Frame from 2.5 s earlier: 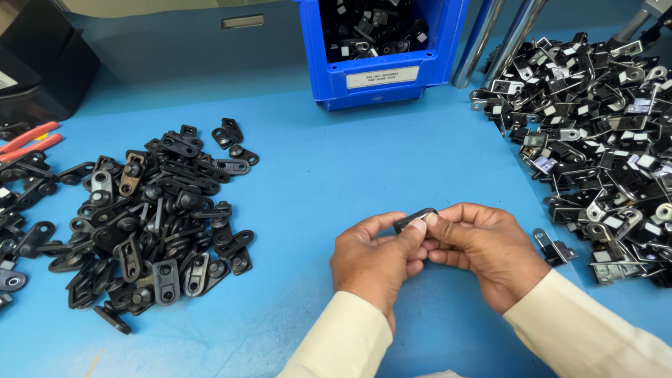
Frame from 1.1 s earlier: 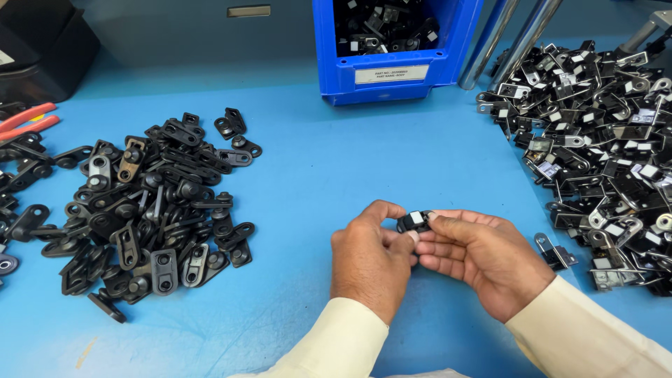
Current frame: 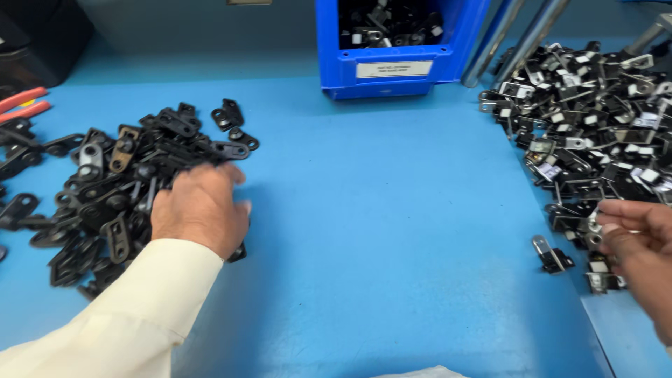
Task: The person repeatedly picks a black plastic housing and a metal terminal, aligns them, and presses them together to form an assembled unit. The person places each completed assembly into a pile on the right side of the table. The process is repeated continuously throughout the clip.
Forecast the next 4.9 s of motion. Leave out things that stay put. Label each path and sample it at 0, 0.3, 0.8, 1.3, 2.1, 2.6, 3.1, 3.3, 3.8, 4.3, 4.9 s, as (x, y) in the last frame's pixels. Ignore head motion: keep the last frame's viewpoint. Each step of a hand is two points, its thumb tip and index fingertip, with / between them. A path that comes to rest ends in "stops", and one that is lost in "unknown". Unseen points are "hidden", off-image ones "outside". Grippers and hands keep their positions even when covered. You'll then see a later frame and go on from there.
metal terminal bracket with black block: (551, 255) (547, 256) (498, 249) (473, 235) (439, 231) (423, 239) (419, 243) (417, 240) (420, 239) (421, 231) (422, 230)
black plastic housing: hidden hidden (237, 223) (353, 213) (391, 250) (396, 237) (403, 247) (403, 243) (409, 237) (409, 228) (404, 229)
left hand: (245, 205)/(237, 180) (242, 223)/(234, 200) (235, 234)/(235, 218) (348, 204)/(348, 200) (373, 238)/(370, 214) (390, 239)/(385, 242) (388, 239)/(387, 249) (390, 243)/(390, 254) (403, 242)/(398, 242) (409, 240)/(410, 226) (408, 250)/(402, 224)
right hand: (604, 218)/(603, 203) (540, 278)/(545, 243) (488, 267)/(485, 233) (464, 249)/(464, 225) (433, 242)/(432, 225) (414, 248)/(421, 229) (413, 252)/(423, 233) (411, 252)/(420, 233) (415, 247)/(419, 232) (432, 234)/(425, 232) (417, 231)/(420, 224)

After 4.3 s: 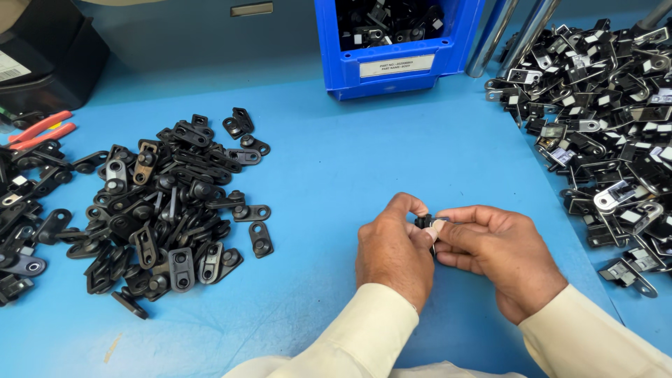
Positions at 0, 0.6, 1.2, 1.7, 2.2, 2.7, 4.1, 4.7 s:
metal terminal bracket with black block: (433, 224) (432, 223) (434, 236) (416, 229) (414, 220) (413, 223) (417, 215) (419, 217)
black plastic housing: (422, 222) (418, 223) (428, 234) (413, 231) (410, 220) stops
left hand: (422, 234)/(423, 220) (422, 244)/(414, 218) (438, 250)/(426, 223) (419, 243)/(412, 214) (419, 228)/(405, 209) (424, 227)/(394, 216) (415, 215)/(405, 215) (427, 222)/(410, 215)
right hand: (446, 227)/(439, 225) (431, 225)/(433, 218) (448, 228)/(444, 246) (443, 244)/(433, 232) (435, 232)/(425, 235) (441, 231)/(430, 236) (448, 220)/(433, 227) (439, 231)/(444, 211)

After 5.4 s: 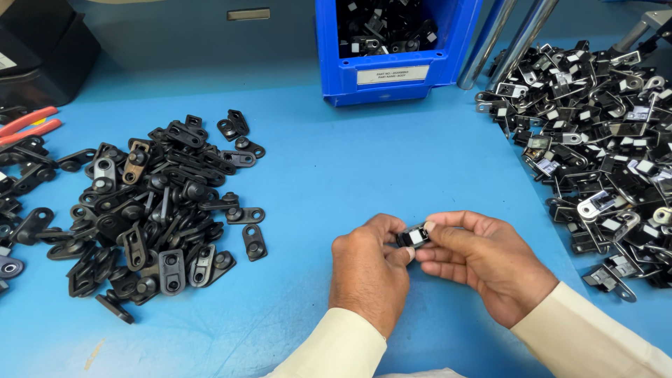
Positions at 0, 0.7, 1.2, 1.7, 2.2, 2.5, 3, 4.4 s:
black plastic housing: (246, 215) (246, 215) (246, 215) (246, 215) (404, 244) (379, 253) stops
black plastic housing: (222, 203) (222, 203) (222, 203) (222, 203) (222, 203) (222, 203) (378, 218) (433, 227)
metal terminal bracket with black block: (562, 211) (562, 211) (562, 211) (567, 213) (474, 200) (475, 205) (464, 220) (449, 225)
left hand: (408, 252)/(405, 235) (366, 18)/(373, 6) (240, 72)/(251, 45) (237, 216)/(246, 198) (378, 240)/(399, 228) (356, 251)/(360, 217) (365, 220)/(362, 212) (420, 230)/(418, 230)
right hand: (439, 224)/(431, 229) (417, 217)/(407, 218) (423, 251)/(415, 246) (554, 222)/(553, 191) (476, 211)/(481, 185) (472, 219)/(479, 192) (465, 232)/(467, 208) (448, 240)/(453, 218)

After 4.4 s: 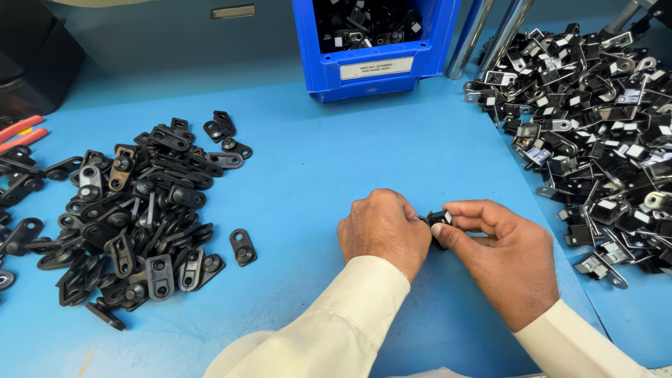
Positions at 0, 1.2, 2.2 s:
black plastic housing: (423, 220) (427, 207) (424, 202)
metal terminal bracket with black block: (440, 218) (437, 210) (432, 206)
left hand: (413, 224)/(412, 223) (431, 229)/(414, 193) (431, 236)/(410, 208)
right hand: (441, 232)/(447, 210) (449, 217)/(441, 214) (434, 210)/(435, 205)

